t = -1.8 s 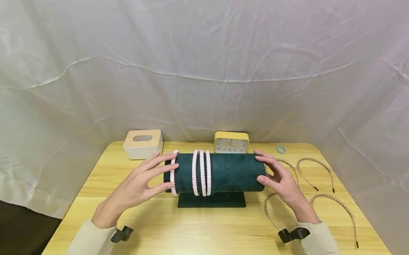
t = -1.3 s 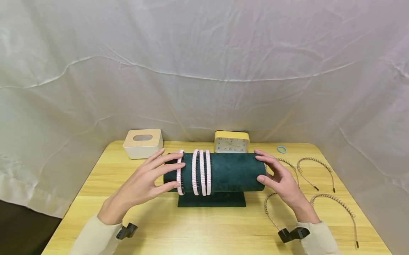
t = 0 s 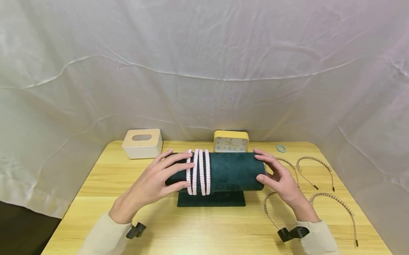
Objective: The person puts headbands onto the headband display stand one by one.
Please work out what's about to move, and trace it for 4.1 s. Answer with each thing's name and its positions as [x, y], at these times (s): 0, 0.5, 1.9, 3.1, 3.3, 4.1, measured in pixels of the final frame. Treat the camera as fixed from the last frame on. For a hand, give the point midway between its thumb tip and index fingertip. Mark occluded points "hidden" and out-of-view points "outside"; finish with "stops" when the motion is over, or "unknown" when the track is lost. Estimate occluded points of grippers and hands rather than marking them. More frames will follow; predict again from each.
left hand: [193, 175] [194, 174] [177, 172] stops
right hand: [257, 167] [257, 167] [257, 167] [291, 164] [303, 166] [339, 188]

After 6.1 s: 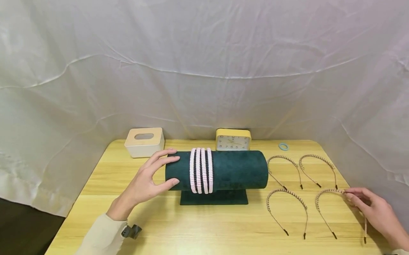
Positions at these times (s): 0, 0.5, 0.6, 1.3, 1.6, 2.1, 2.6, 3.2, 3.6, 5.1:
thin brown braided headband: [339, 191] [344, 193] [344, 192] [344, 190] [345, 189] [348, 184] [344, 173] [333, 169] [330, 169] [286, 163]
right hand: [346, 193] [347, 195] [348, 195] [349, 192] [352, 191] [359, 185] [353, 180] [336, 175] [325, 175] [284, 175]

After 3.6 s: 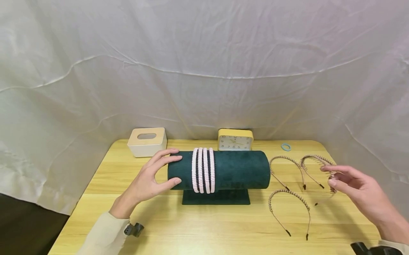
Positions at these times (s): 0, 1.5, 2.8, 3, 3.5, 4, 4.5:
thin brown braided headband: [328, 166] [285, 161] [272, 167] [271, 167] [271, 169] [269, 170] [265, 169]
right hand: [328, 176] [286, 176] [271, 167] [270, 168] [264, 173] [264, 171] [262, 168]

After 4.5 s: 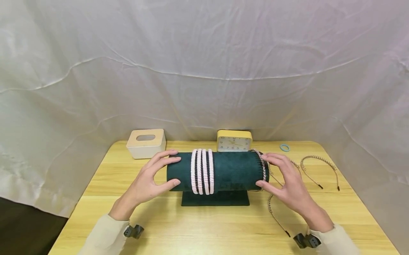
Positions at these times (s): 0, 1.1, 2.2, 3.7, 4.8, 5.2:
thin brown braided headband: [264, 170] [260, 171] [248, 172] [233, 172] [228, 171] [225, 171]
right hand: [261, 169] [259, 174] [248, 175] [230, 174] [228, 170] [225, 171]

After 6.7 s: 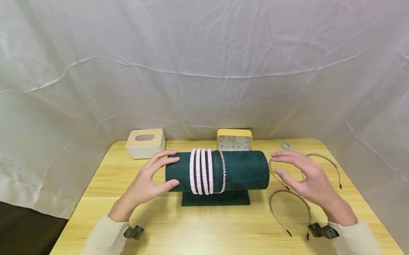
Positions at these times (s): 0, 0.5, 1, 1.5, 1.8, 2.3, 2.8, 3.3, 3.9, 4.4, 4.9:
thin brown braided headband: [288, 191] [288, 191] [288, 191] [288, 191] [288, 191] [289, 191] [290, 191] [295, 190] [297, 186] [299, 184] [297, 182]
right hand: [275, 166] [291, 176] [297, 185] [295, 193] [294, 193] [296, 194] [297, 195] [302, 192] [307, 190] [309, 189] [306, 186]

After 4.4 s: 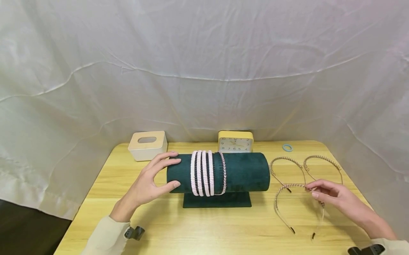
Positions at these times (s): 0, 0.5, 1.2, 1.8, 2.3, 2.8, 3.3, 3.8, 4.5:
thin brown braided headband: [300, 186] [298, 184] [297, 192] [303, 179] [304, 169] [302, 167] [296, 165] [287, 165] [273, 168]
right hand: [311, 190] [307, 187] [306, 191] [311, 185] [311, 179] [307, 176] [299, 175] [289, 177] [274, 181]

